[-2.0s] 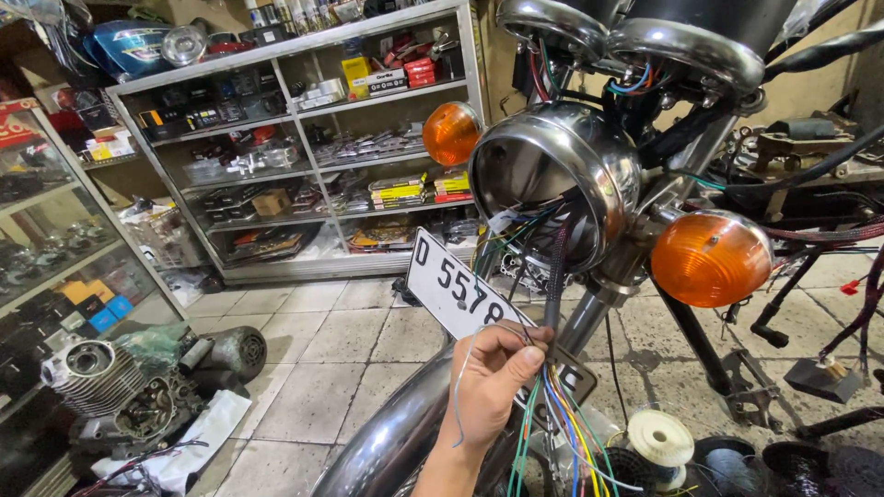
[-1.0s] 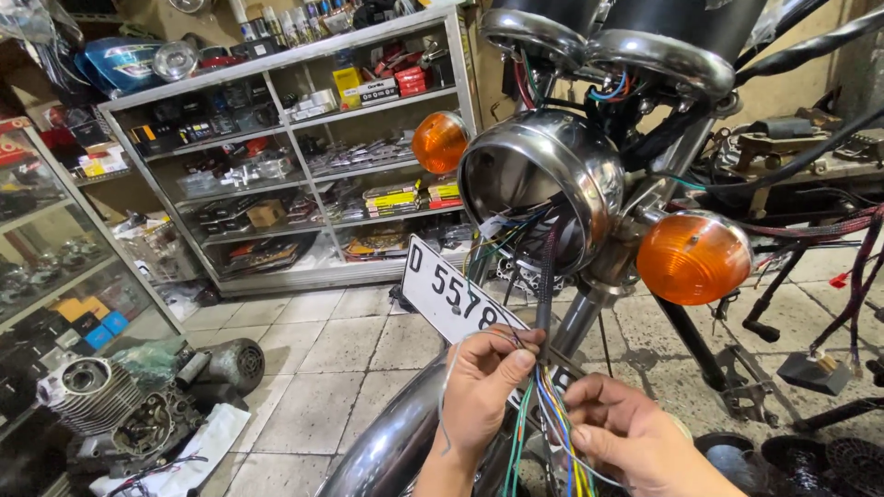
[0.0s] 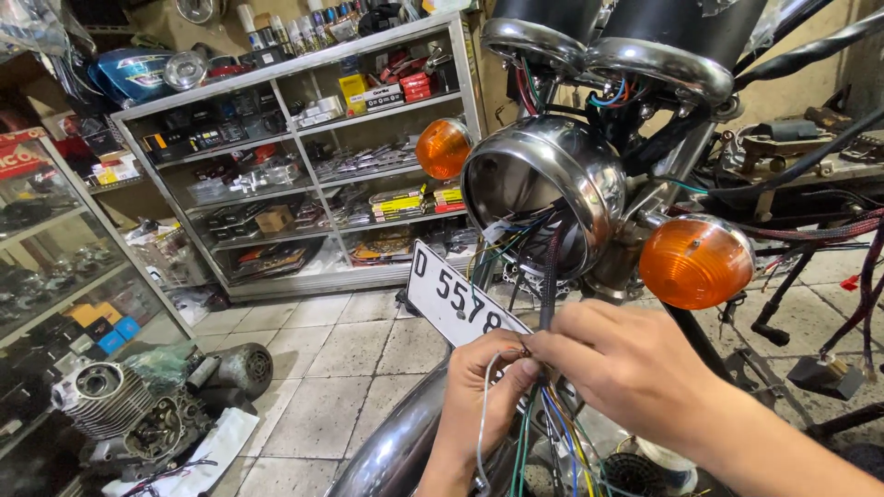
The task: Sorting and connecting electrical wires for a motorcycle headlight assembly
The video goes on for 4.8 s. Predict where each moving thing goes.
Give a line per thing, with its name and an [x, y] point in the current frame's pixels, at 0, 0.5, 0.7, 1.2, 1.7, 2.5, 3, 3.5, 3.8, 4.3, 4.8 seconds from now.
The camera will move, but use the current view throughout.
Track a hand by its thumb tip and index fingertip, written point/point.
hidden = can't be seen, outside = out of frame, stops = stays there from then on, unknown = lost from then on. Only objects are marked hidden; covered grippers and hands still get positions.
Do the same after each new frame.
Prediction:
left hand: [540, 359]/[536, 370] [531, 350]/[540, 357] [531, 351]/[533, 363] [538, 355]/[541, 364] [551, 364]/[555, 359] [535, 349]/[544, 355] [535, 349]/[544, 348] [529, 347]/[540, 353] [530, 347]/[537, 355] [533, 358]/[534, 354] [542, 355]/[536, 361]
right hand: [556, 342]/[534, 340] [606, 438]/[587, 413] [571, 423]/[566, 410] [580, 393]/[578, 375] [536, 356]/[535, 347] [614, 388]/[589, 380] [643, 372]/[618, 399] [596, 450]/[598, 444] [607, 421]/[604, 401] [580, 353]/[555, 332] [557, 377]/[522, 352]

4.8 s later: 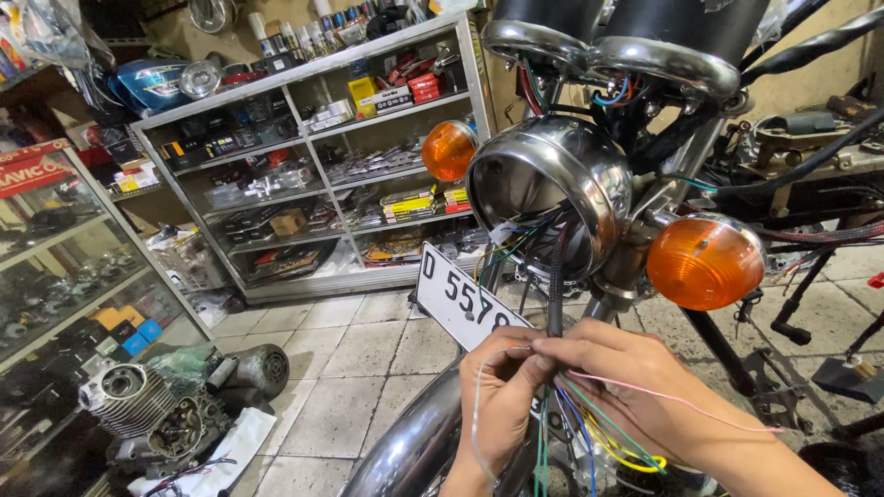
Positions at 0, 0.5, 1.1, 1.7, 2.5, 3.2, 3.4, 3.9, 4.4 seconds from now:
black-sleeved bundle of multicolored wires: [555, 377] [552, 369] [548, 367] [549, 369] [545, 367] [552, 374] [553, 373] [580, 372] [592, 395]
left hand: [552, 353]/[546, 360] [550, 369]/[555, 354] [538, 355]/[543, 352] [543, 357]/[552, 358] [538, 355]/[542, 355] [544, 359]/[545, 357] [542, 356]/[544, 357] [578, 370]/[582, 365] [578, 323]/[592, 342]
right hand: [568, 376]/[531, 351] [557, 370]/[573, 358] [569, 394]/[570, 389] [609, 436]/[577, 417] [583, 427]/[553, 421] [597, 368]/[574, 367] [588, 358]/[552, 352] [610, 452]/[611, 445] [620, 483]/[634, 473]

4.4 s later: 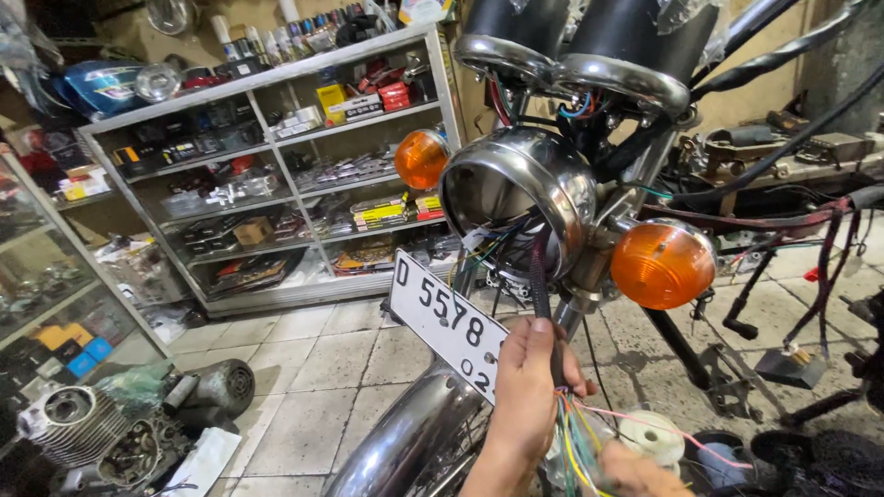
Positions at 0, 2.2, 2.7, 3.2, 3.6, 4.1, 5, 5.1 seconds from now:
black-sleeved bundle of multicolored wires: [561, 391] [546, 395] [539, 387] [533, 389] [516, 377] stops
left hand: [546, 321]/[560, 339] [539, 327]/[555, 342] [537, 325]/[552, 340] [540, 379]/[551, 342] [514, 387]/[514, 323] [520, 373]/[539, 360] [518, 376]/[540, 368] [518, 374]/[541, 367]

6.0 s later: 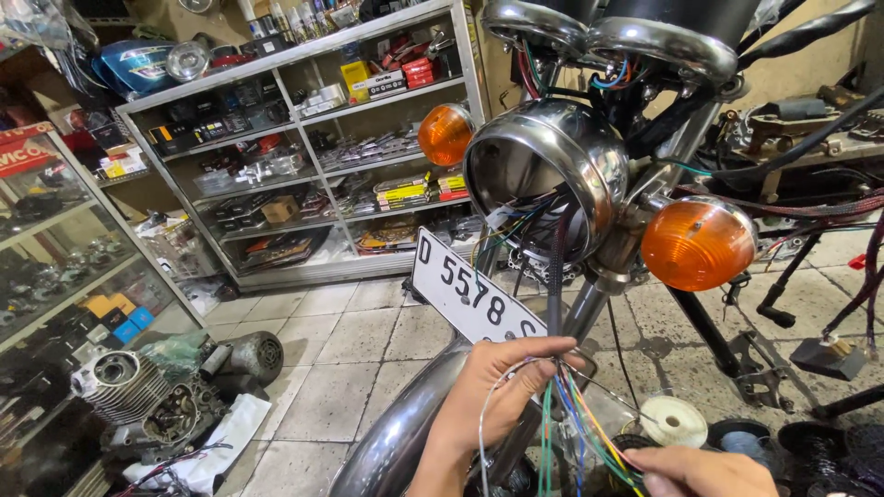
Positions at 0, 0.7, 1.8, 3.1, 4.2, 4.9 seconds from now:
left hand: [557, 365]/[575, 347] [554, 354]/[562, 331] [556, 370]/[553, 358] [559, 376]/[573, 377] [551, 371]/[551, 392] [548, 377]/[543, 347]
right hand: [643, 470]/[631, 458] [595, 384]/[575, 365] [566, 363]/[556, 361] [624, 382]/[616, 363] [615, 436]/[590, 422] [569, 394]/[562, 367]

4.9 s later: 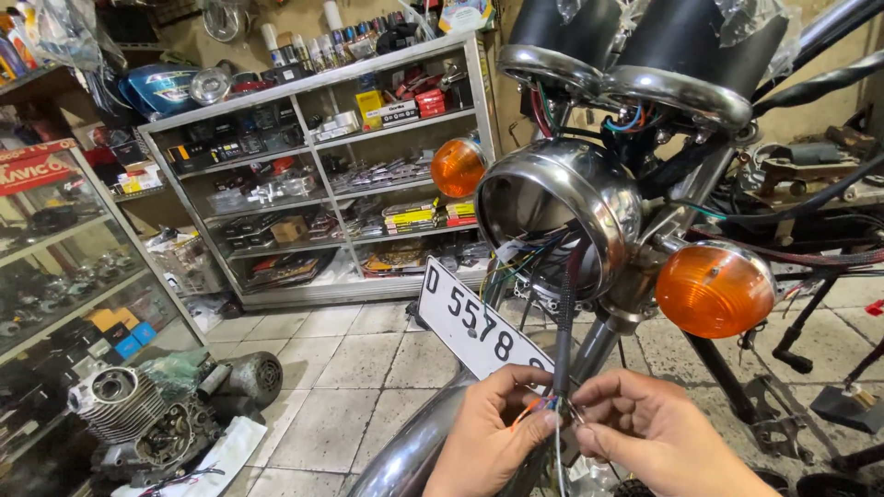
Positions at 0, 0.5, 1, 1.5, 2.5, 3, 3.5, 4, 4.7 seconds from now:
black-sleeved bundle of multicolored wires: [559, 398] [574, 395] [583, 399] [582, 400] [587, 402] stops
left hand: [560, 416]/[554, 383] [568, 421]/[553, 379] [559, 416]/[562, 380] [566, 430]/[573, 401] [544, 418]/[566, 402] [545, 413]/[560, 400] [581, 437]/[573, 413] [571, 425]/[581, 413] [568, 429]/[585, 413]
right hand: [581, 434]/[573, 405] [576, 407]/[562, 397] [619, 404]/[610, 411] [602, 413]/[612, 421] [630, 406]/[637, 411] [630, 400]/[636, 403] [626, 402]/[631, 412] [590, 428]/[623, 419] [604, 436]/[610, 403]

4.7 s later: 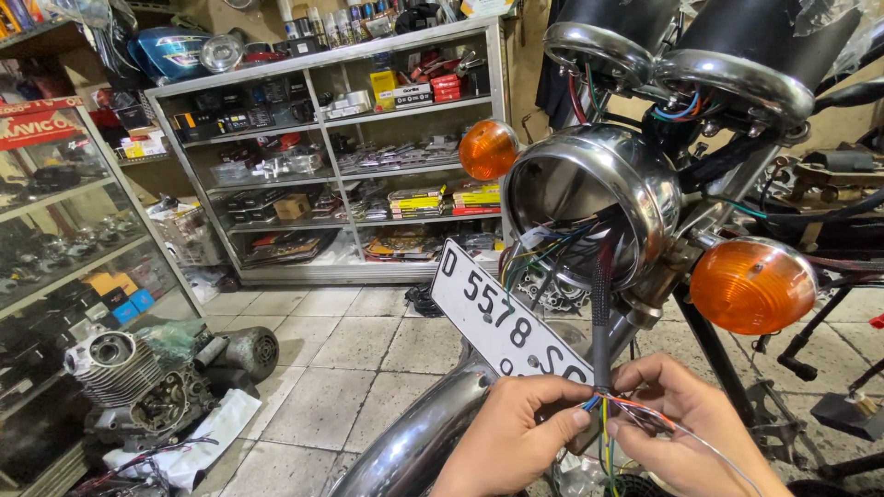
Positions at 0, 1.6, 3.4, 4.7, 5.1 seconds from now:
left hand: [584, 414]/[600, 401] [580, 417]/[593, 407] [564, 419]/[607, 399] [567, 418]/[604, 396] [570, 423]/[608, 396]
right hand: [612, 426]/[620, 394] [744, 449]/[738, 434] unknown

